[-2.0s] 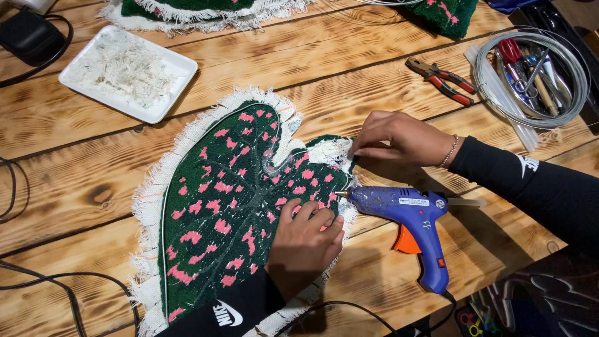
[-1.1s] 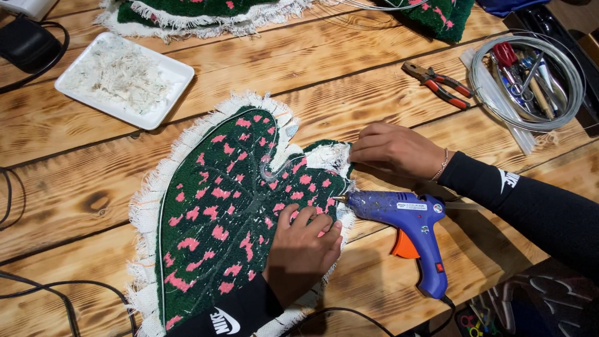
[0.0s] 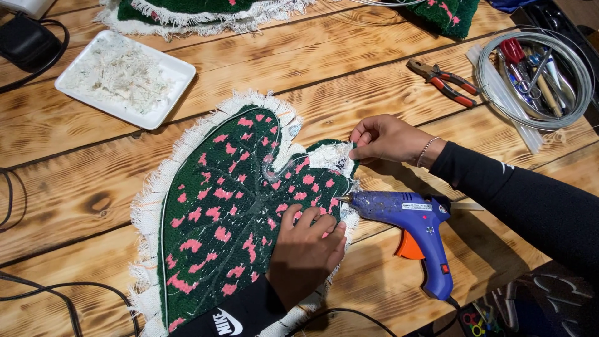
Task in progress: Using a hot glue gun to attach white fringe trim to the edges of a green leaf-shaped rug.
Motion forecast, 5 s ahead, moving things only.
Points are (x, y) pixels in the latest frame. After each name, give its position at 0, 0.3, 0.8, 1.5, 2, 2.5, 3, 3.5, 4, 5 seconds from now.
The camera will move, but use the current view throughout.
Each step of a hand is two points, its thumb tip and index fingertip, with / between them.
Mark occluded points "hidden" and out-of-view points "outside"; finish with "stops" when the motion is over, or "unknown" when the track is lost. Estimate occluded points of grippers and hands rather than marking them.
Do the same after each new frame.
blue hot glue gun: (413, 216) (413, 216) (413, 216) (413, 216) (414, 216) (430, 211) (442, 199) (444, 183) (436, 179) (434, 179)
left hand: (345, 240)/(342, 228) (343, 235)/(339, 225) (345, 239)/(341, 228) (340, 237)/(339, 225) (341, 238)/(340, 224) (340, 238)/(338, 226) (332, 241)/(332, 238) (343, 231)/(343, 231) (345, 225)/(342, 216) (341, 219)/(341, 205)
right hand: (352, 157)/(355, 146) (350, 150)/(355, 144) (349, 149)/(349, 149) (442, 192)/(449, 205) (426, 247)/(425, 232) (448, 237)/(428, 224) (452, 231)/(422, 200) (441, 206)/(430, 187) (435, 203)/(426, 186) (432, 205)/(425, 192)

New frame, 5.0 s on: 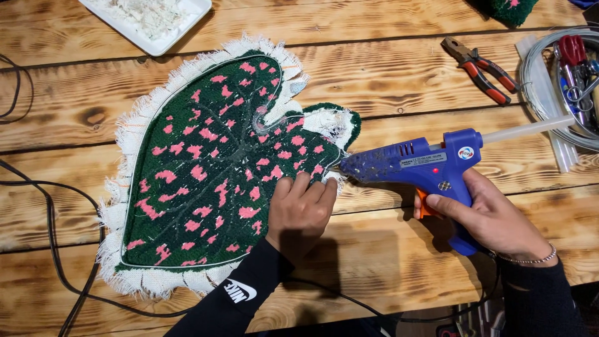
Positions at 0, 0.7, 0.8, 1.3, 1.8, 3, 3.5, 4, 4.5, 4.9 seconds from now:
blue hot glue gun: (431, 168) (435, 164) (435, 164) (423, 169) (429, 164) (424, 153) (411, 147) (423, 157) stops
left hand: (327, 191)/(331, 177) (327, 191)/(330, 178) (327, 193)/(330, 178) (326, 194)/(329, 178) (326, 193)/(329, 178) (329, 189)/(325, 189) (331, 185)/(326, 182) (329, 204)/(326, 191) stops
right hand: (430, 202)/(428, 187) (433, 198)/(430, 177) (434, 198)/(433, 177) (426, 202)/(423, 183) (429, 198)/(425, 176) (432, 182)/(428, 173) (400, 176)/(412, 151) (338, 181)/(336, 169) (336, 177)/(338, 164) (341, 210)/(335, 187)

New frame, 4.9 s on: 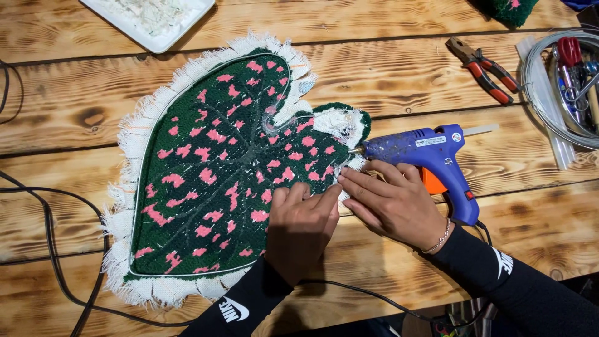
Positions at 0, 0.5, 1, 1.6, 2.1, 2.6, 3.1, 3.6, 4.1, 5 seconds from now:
right hand: (349, 204)/(343, 182) (349, 204)/(340, 174) (355, 198)/(339, 171) (349, 184)/(346, 171) (353, 186)/(342, 170) (350, 181)/(347, 171) (351, 183)/(351, 172) (348, 185)/(343, 174) (349, 188)/(342, 174) (346, 194)/(337, 175)

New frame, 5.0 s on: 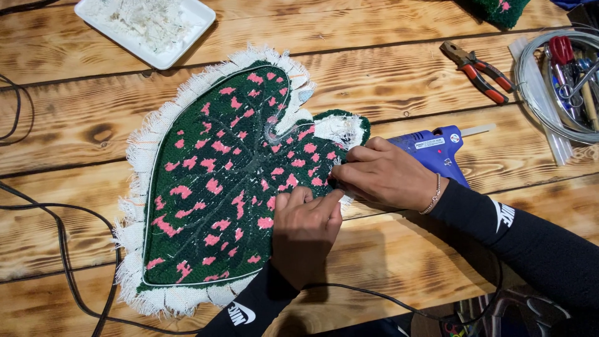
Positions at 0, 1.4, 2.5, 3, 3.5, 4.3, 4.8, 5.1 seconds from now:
left hand: (339, 204)/(340, 191) (337, 165)/(325, 146) (338, 162)/(311, 141) (335, 163)/(312, 140) (331, 166)/(310, 142) (333, 170)/(315, 144) (333, 172)/(317, 143) (336, 167)/(316, 147)
right hand: (344, 194)/(334, 176) (375, 169)/(386, 166) (365, 185)/(359, 179) (361, 188)/(355, 184) (365, 184)/(359, 180) (360, 180)/(348, 174) (361, 175)/(346, 173) (371, 175)/(360, 174)

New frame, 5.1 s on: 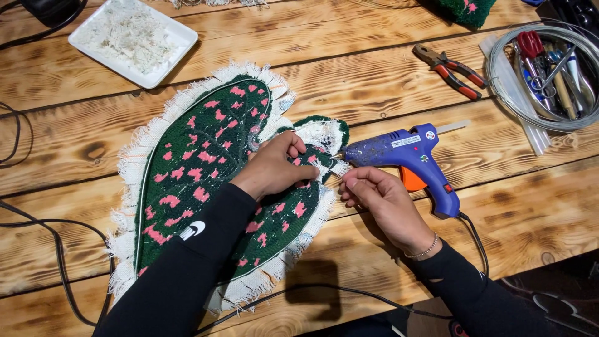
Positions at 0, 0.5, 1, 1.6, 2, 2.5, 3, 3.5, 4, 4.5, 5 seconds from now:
blue hot glue gun: (406, 151) (406, 151) (403, 157) (408, 154) (410, 156) (423, 167) (424, 168) (424, 167) stops
left hand: (319, 175)/(300, 157) (315, 180)/(301, 160) (320, 176)/(299, 160) (318, 171)/(299, 158) (304, 153)/(306, 156) (306, 162)/(306, 157) (304, 162)/(304, 156) (307, 166)/(306, 161) (309, 166)/(307, 165) (309, 164)/(310, 160) (315, 172)/(313, 164)
right hand: (352, 182)/(343, 181) (425, 171)/(426, 162) (423, 197)/(428, 172) (432, 195)/(436, 166) (427, 203)/(427, 171) (431, 202)/(413, 171) (420, 183)/(410, 191) (423, 183)/(413, 194) (427, 182)/(419, 193) stops

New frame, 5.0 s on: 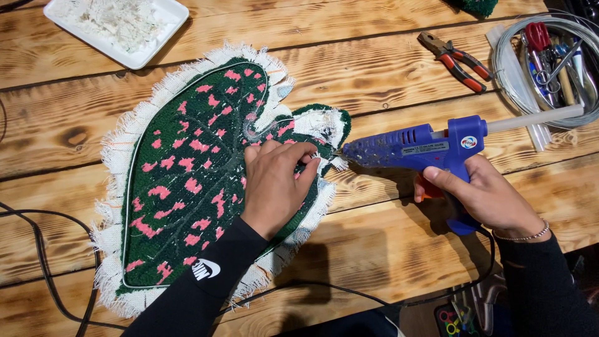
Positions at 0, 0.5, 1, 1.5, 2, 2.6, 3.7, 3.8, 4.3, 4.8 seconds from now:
blue hot glue gun: (432, 154) (432, 152) (433, 153) (439, 158) (446, 166) (450, 169) (447, 160) (445, 161) (448, 166) (450, 175)
left hand: (317, 162)/(315, 153) (337, 182)/(326, 176) (336, 177)/(324, 177) (326, 157)/(323, 152) (345, 143)/(347, 136) (361, 132)/(362, 130) stops
right hand: (428, 173)/(421, 182) (428, 171)/(421, 178) (429, 171)/(421, 176) (433, 177)/(421, 174) (440, 186)/(426, 180) (440, 190)/(433, 179) (435, 184)/(443, 180) (434, 184)/(439, 166) (437, 189)/(440, 163) (442, 202)/(440, 173)

